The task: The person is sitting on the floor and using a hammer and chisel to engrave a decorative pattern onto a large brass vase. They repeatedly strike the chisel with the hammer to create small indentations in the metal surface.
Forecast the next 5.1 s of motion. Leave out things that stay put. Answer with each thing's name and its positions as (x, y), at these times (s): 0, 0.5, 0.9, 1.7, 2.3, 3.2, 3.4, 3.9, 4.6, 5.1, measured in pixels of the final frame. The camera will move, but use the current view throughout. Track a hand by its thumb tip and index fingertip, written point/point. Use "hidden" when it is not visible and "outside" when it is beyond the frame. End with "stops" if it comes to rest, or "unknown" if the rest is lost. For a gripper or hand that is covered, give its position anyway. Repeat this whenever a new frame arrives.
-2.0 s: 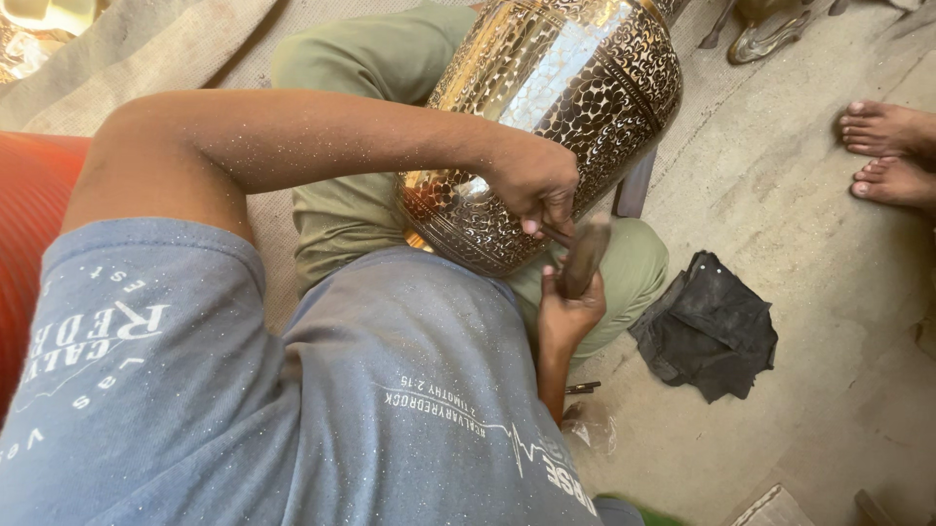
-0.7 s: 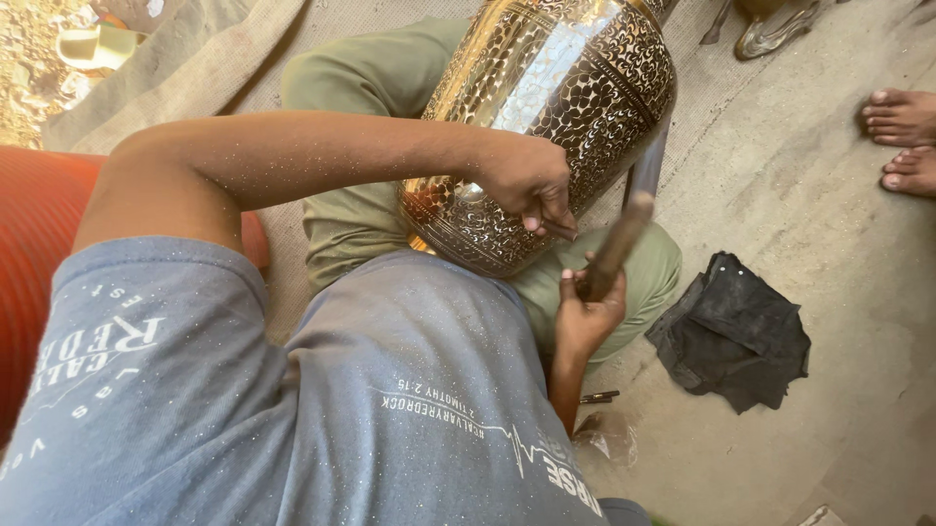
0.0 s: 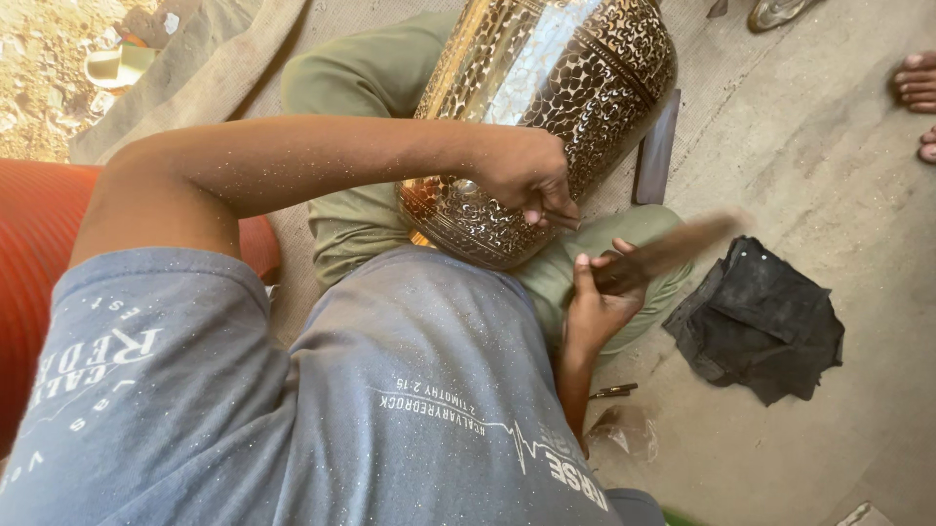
wooden mallet stick: (654, 256) (641, 248) (603, 230) (608, 231) (605, 230) (579, 205) (575, 189) (570, 193) (606, 187) (575, 199)
small metal chisel: (560, 219) (559, 220) (563, 220) (565, 219) (565, 219) (474, 147) (499, 167) (500, 179) (517, 174) (517, 179)
left hand: (540, 229)/(557, 231) (541, 230)/(552, 231) (548, 226)/(566, 227) (546, 229)/(565, 227) (544, 228)/(560, 227) (473, 172)/(490, 130) (493, 189)/(515, 152) (501, 191)/(526, 157) (505, 190)/(532, 157) (501, 187)/(536, 156)
right hand: (577, 258)/(608, 243) (569, 252)/(588, 244) (565, 255)/(591, 248) (562, 257)/(587, 246) (561, 255)/(587, 244) (523, 245)/(572, 229) (538, 239)/(582, 214) (604, 226)/(617, 178) (605, 232)/(621, 189) (609, 244)/(624, 205)

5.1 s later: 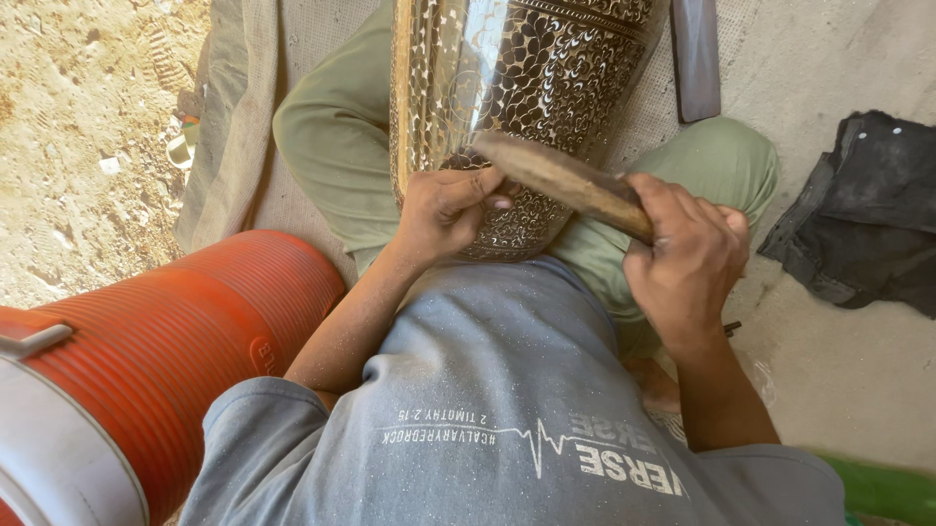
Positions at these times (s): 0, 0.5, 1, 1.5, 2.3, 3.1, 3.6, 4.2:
wooden mallet stick: (578, 187) (624, 171) (580, 189) (610, 170) (575, 139) (646, 79) (556, 155) (554, 161)
small metal chisel: (507, 186) (511, 179) (503, 182) (511, 175) (493, 164) (482, 161) (474, 170) (469, 172)
left hand: (498, 194)/(516, 161) (495, 191)/(519, 159) (495, 188)/(521, 158) (480, 186)/(517, 156) (487, 183)/(498, 138) (487, 181)/(483, 140) (478, 179)/(476, 141) (476, 181)/(471, 143)
right hand: (632, 224)/(635, 181) (632, 221)/(638, 197) (638, 220)/(637, 203) (622, 214)/(627, 204) (642, 197)/(633, 155) (614, 161)/(614, 121) (609, 173)/(595, 134) (634, 173)/(610, 149)

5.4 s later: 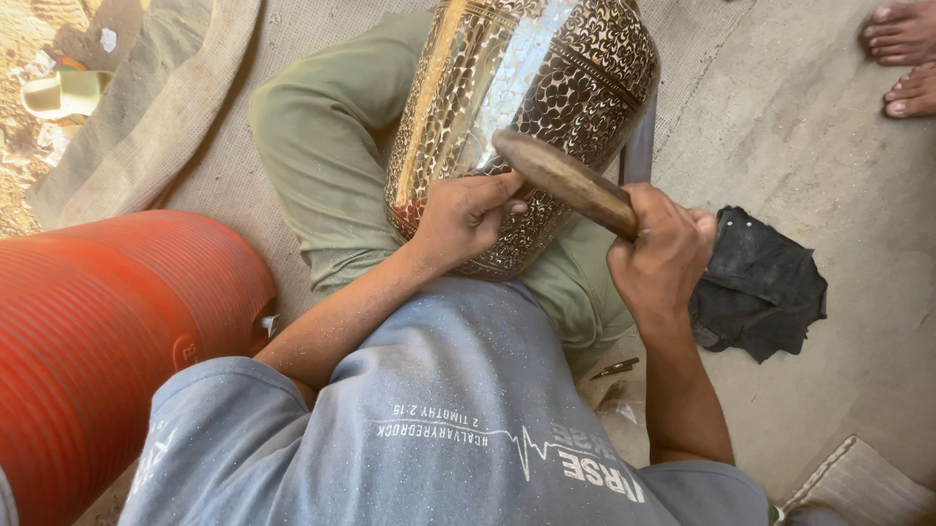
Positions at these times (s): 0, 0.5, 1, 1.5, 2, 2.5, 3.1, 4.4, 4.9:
wooden mallet stick: (578, 188) (563, 185) (577, 194) (577, 190) (643, 113) (610, 110) (553, 152) (537, 149) (572, 122)
small metal chisel: (521, 191) (508, 193) (509, 190) (484, 156) (490, 173) (495, 171) (494, 171) (495, 171) (491, 156)
left hand: (518, 201)/(535, 173) (505, 198)/(524, 174) (494, 197)/(511, 169) (486, 186)/(488, 138) (491, 191)/(500, 149) (499, 187)/(504, 150) (498, 186)/(502, 145) (496, 184)/(506, 150) (496, 173)/(495, 130)
right hand: (624, 222)/(621, 199) (608, 228)/(609, 187) (609, 248)/(632, 204) (576, 239)/(607, 218) (599, 184)/(609, 145) (614, 166)/(618, 127) (602, 175)/(589, 129) (597, 193)/(586, 139) (631, 160)/(621, 115)

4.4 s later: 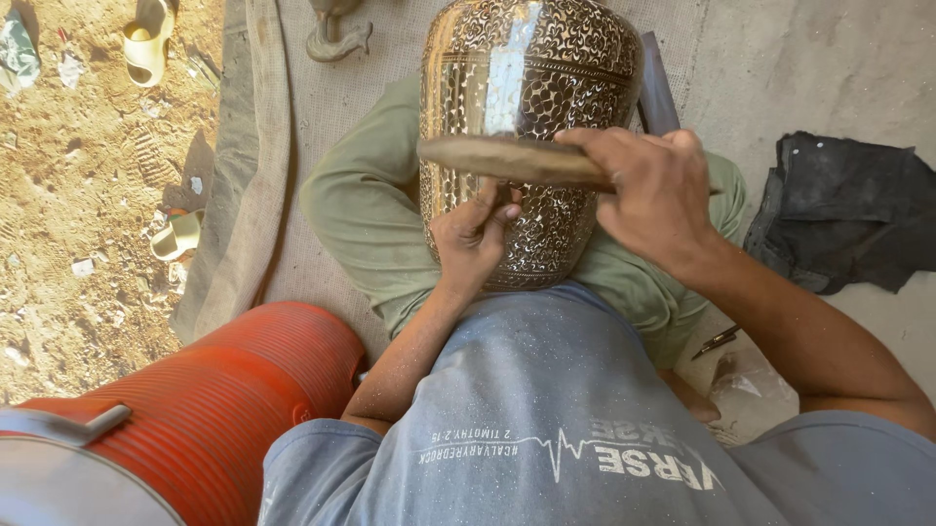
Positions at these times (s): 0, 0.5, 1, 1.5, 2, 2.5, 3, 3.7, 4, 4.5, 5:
wooden mallet stick: (534, 162) (561, 126) (554, 133) (553, 126) (570, 114) (562, 139) (562, 115) (580, 10) (566, 121) (577, 125) (549, 121)
small metal chisel: (505, 193) (497, 181) (500, 179) (499, 179) (499, 181) (500, 181) (500, 177) (486, 170) (493, 175) stops
left hand: (511, 202)/(507, 172) (508, 194)/(491, 160) (514, 190)/(499, 158) (512, 192)/(494, 158) (510, 190)/(500, 160) (507, 193)/(494, 157) (504, 189)/(493, 155) (499, 183)/(476, 148) (503, 184)/(483, 151) (501, 197)/(486, 162) (504, 188)/(484, 158)
right hand: (604, 180)/(573, 138) (628, 139)/(602, 104) (615, 119)/(571, 98) (627, 117)/(581, 102) (628, 134)/(584, 97) (631, 138)/(585, 100) (621, 143)/(582, 107) (569, 106)/(538, 64) (633, 108)/(607, 96) (631, 111)/(602, 89) (614, 105)/(572, 94)

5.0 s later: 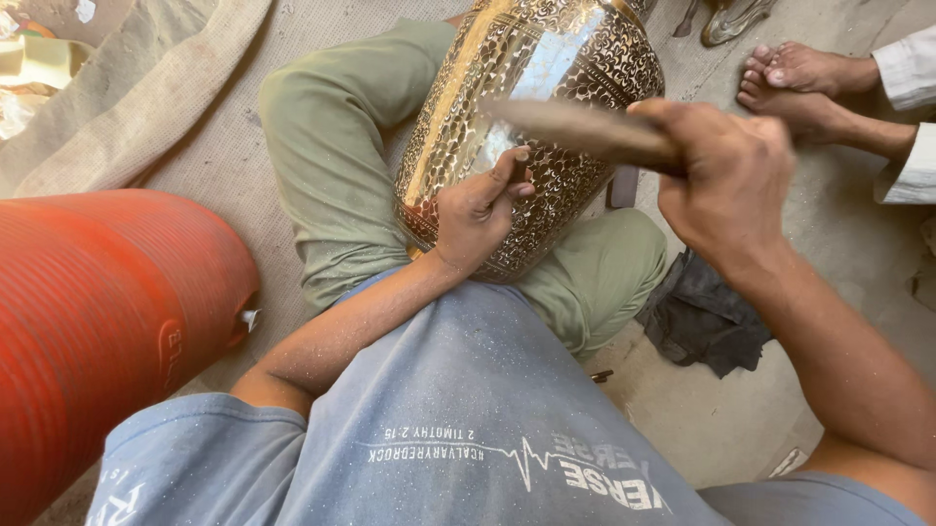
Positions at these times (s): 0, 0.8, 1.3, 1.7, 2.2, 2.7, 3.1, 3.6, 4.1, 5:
wooden mallet stick: (603, 136) (602, 156) (616, 149) (612, 138) (572, 164) (610, 146) (604, 134) (629, 197) (655, 249) (653, 230)
small metal chisel: (518, 168) (519, 173) (514, 175) (516, 172) (511, 172) (509, 167) (511, 170) (573, 171) (603, 213) (605, 206)
left hand: (517, 182)/(521, 143) (510, 186)/(521, 150) (509, 187)/(517, 151) (505, 187)/(518, 150) (499, 185)/(513, 144) (507, 184)/(513, 141) (510, 180)/(513, 143) (565, 191)/(589, 157) (579, 224)/(613, 212) (582, 224)/(622, 201)
right hand: (670, 150)/(641, 121) (658, 175)/(636, 141) (643, 181)/(629, 139) (633, 180)/(621, 139) (632, 176)/(612, 137) (686, 166)/(659, 136) (666, 146)/(650, 119) (612, 241)/(653, 224) (597, 265)/(629, 254) (610, 265)/(643, 244)

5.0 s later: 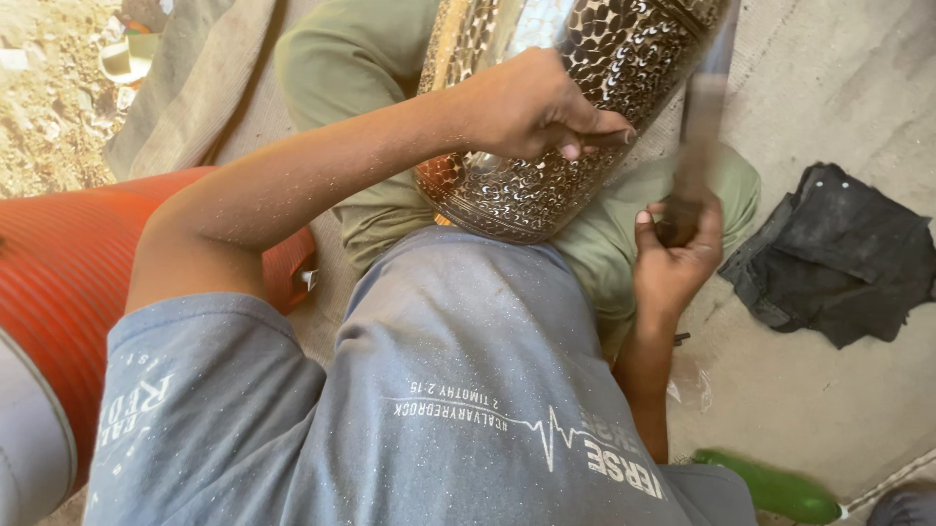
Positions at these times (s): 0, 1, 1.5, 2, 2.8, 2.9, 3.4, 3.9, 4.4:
wooden mallet stick: (695, 164) (691, 166) (693, 194) (661, 167) (638, 171) (680, 164) (705, 184) (676, 165) (683, 164)
right hand: (639, 212)/(679, 183) (636, 216)/(678, 193) (629, 220)/(679, 186) (623, 225)/(661, 191) (628, 218)/(651, 194) (635, 211)/(673, 184) (652, 214)/(685, 191) (649, 216)/(679, 191) (641, 211)/(670, 188)

